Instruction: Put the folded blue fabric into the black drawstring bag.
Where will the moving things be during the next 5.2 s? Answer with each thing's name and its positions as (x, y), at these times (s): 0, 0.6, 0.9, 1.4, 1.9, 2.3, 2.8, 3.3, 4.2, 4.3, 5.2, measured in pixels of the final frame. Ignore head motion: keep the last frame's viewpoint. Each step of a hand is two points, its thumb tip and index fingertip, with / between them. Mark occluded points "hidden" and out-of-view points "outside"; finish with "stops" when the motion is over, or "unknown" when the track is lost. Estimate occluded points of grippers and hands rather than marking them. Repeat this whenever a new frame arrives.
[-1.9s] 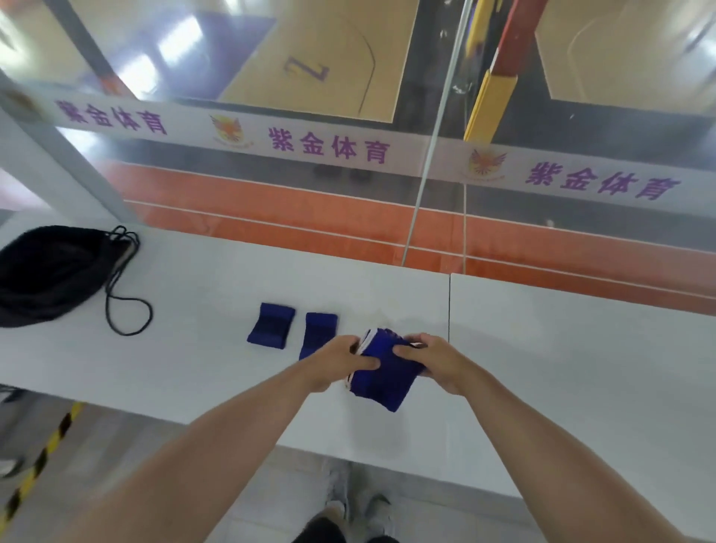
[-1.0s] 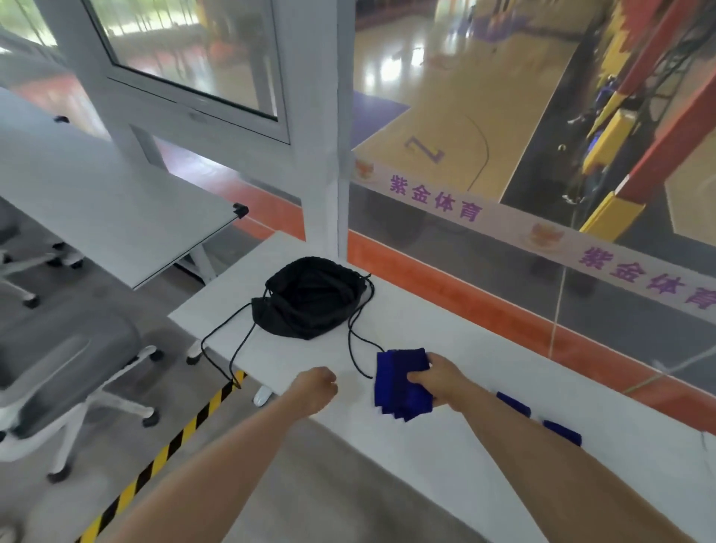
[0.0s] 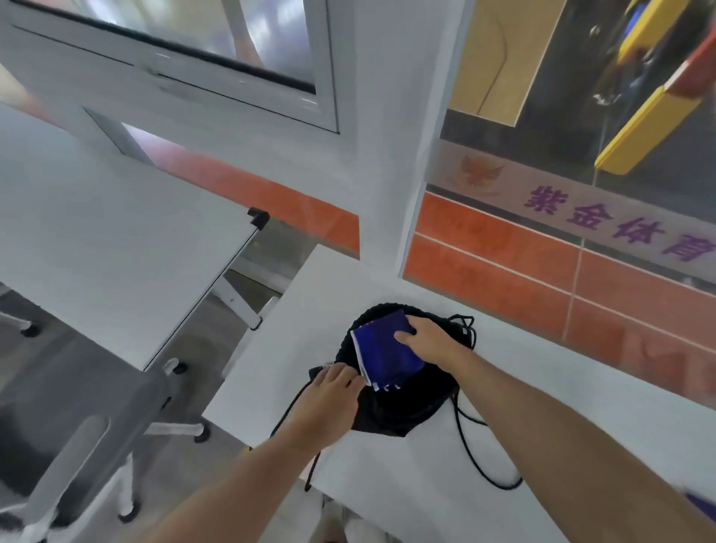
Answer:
folded blue fabric with white trim: (386, 350) (393, 363) (398, 355) (407, 338) (422, 335) (422, 346) stops
black drawstring bag: (398, 378) (402, 380) (402, 376) (401, 375) (407, 373) (400, 365) (385, 351) stops
small blue fabric band: (704, 506) (704, 506) (704, 506) (704, 506) (704, 506) (704, 506) (704, 506) (704, 506) outside outside outside
left hand: (349, 404)/(363, 388) (359, 380)/(361, 354) (365, 400)/(361, 361) (368, 416)/(360, 356) (379, 416)/(381, 378) (420, 387)/(418, 381) (595, 479)/(565, 477) outside/(683, 542) outside outside (708, 525)/(700, 507)
right hand: (395, 335)/(394, 329) (416, 363)/(418, 332) (390, 395)/(382, 363) (411, 362)/(390, 331) (405, 365)/(399, 338) (489, 390)/(488, 390) (711, 536)/outside outside outside outside outside

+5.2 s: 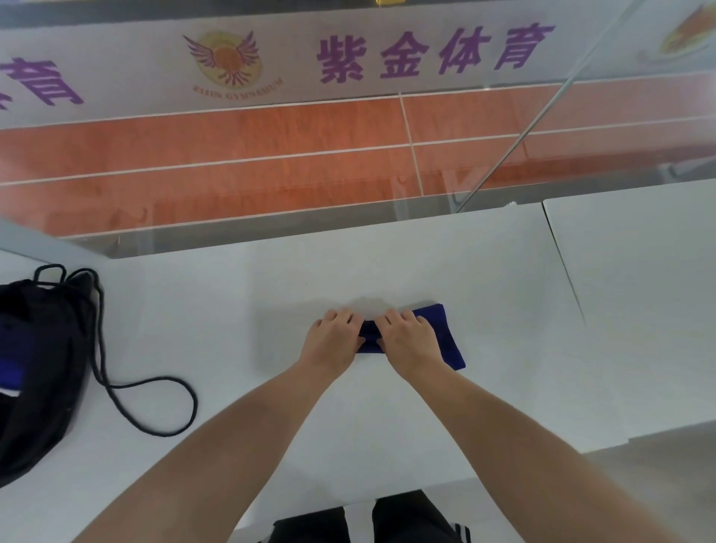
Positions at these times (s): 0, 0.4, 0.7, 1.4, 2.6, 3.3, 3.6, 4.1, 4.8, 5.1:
small blue fabric band: (441, 335) (441, 335) (427, 339) (446, 350) (448, 360) (403, 386) (368, 389) (372, 358) (377, 344) (380, 355)
left hand: (360, 335)/(356, 323) (370, 338)/(366, 312) (404, 349)/(406, 340) (425, 381)/(425, 376) (442, 351)/(437, 338) (399, 385)/(389, 353) (361, 389)/(378, 372) (346, 335)/(366, 330) (365, 336)/(364, 325) (365, 350)/(362, 332)
right hand: (389, 347)/(388, 335) (385, 336)/(389, 315) (443, 353)/(436, 341) (463, 404)/(462, 382) (458, 356)/(461, 347) (411, 405)/(403, 386) (373, 397)/(374, 393) (384, 356)/(381, 350) (382, 337)/(393, 306) (384, 354)/(385, 331)

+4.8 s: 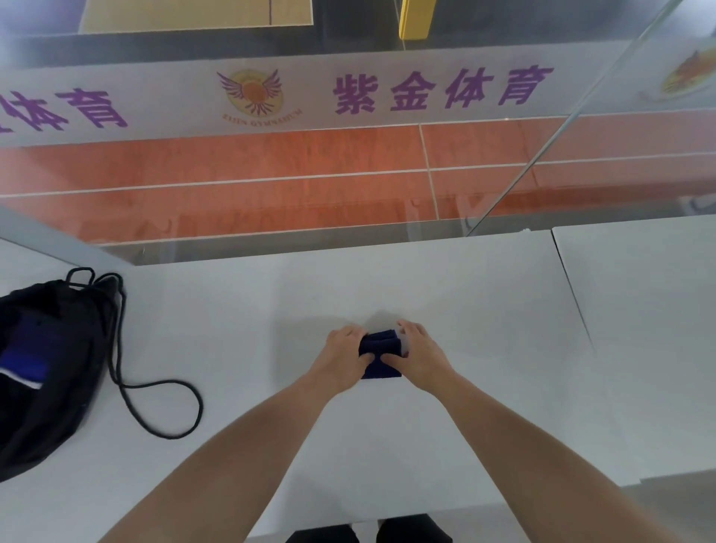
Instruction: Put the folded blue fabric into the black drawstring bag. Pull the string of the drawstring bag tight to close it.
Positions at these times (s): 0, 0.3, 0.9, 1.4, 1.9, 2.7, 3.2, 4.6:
black drawstring bag: (49, 375) (49, 375) (49, 375) (49, 375) (66, 367) (110, 364) (95, 360) (44, 334)
small blue fabric band: (380, 341) (382, 351) (339, 385) (86, 453) outside (6, 402) outside hidden
small blue fabric band: (380, 362) (383, 372) (339, 407) (64, 491) outside outside outside hidden
left hand: (369, 352)/(369, 342) (369, 367)/(366, 349) (329, 401)/(332, 393) (69, 480)/(76, 464) outside outside outside outside
right hand: (385, 354)/(398, 325) (386, 372)/(389, 348) (351, 402)/(350, 386) (94, 474)/(100, 449) outside (15, 417)/(48, 391) outside/(20, 368) outside

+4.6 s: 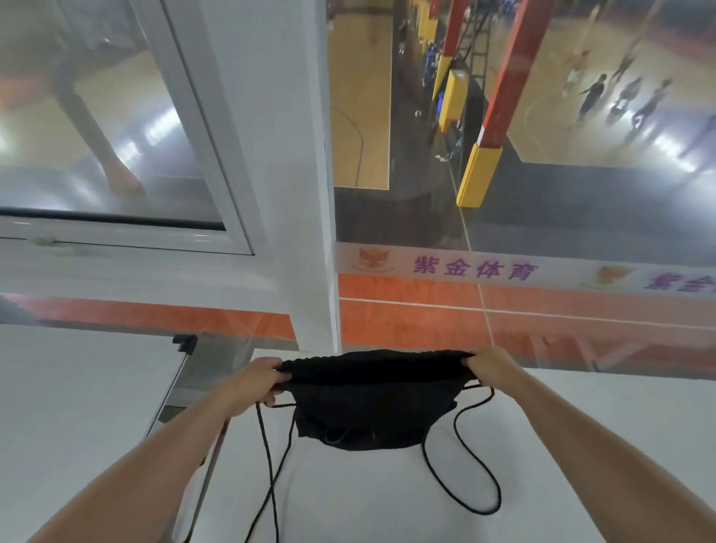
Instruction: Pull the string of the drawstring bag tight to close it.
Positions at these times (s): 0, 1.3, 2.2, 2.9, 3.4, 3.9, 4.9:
black drawstring bag: (375, 400) (398, 403) (396, 410) (389, 409) (394, 406) (399, 409) (404, 408)
left hand: (285, 379)/(284, 382) (319, 381)/(321, 361) (359, 360)/(359, 366) (338, 362)/(330, 377) (327, 370)/(313, 385) (358, 395)/(367, 382) (358, 382)/(363, 393)
right hand: (471, 365)/(473, 375) (486, 403)/(491, 410) (443, 370)/(450, 376) (438, 382)/(444, 389) (467, 384)/(486, 404) (487, 420)/(506, 436) (462, 386)/(491, 407)

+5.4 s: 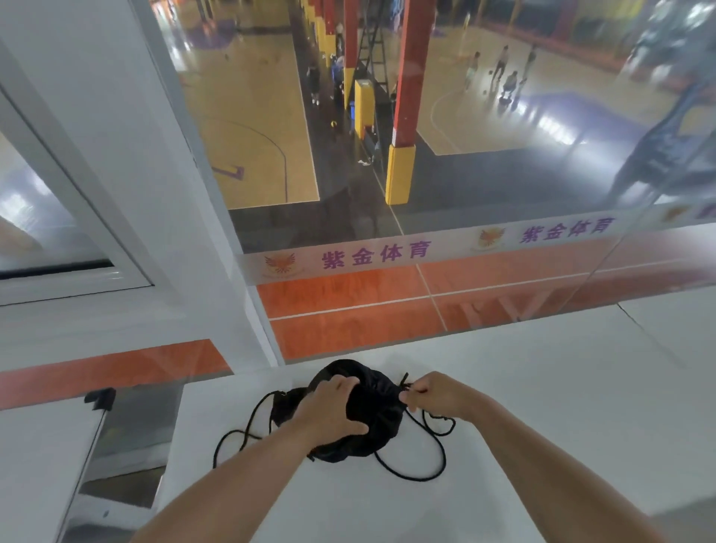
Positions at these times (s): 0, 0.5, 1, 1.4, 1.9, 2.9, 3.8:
black drawstring bag: (352, 411) (413, 482) outside hidden hidden hidden hidden
left hand: (367, 424)/(356, 382) (447, 463)/(450, 451) outside unknown
right hand: (400, 392)/(415, 413) (469, 506)/(497, 439) outside unknown

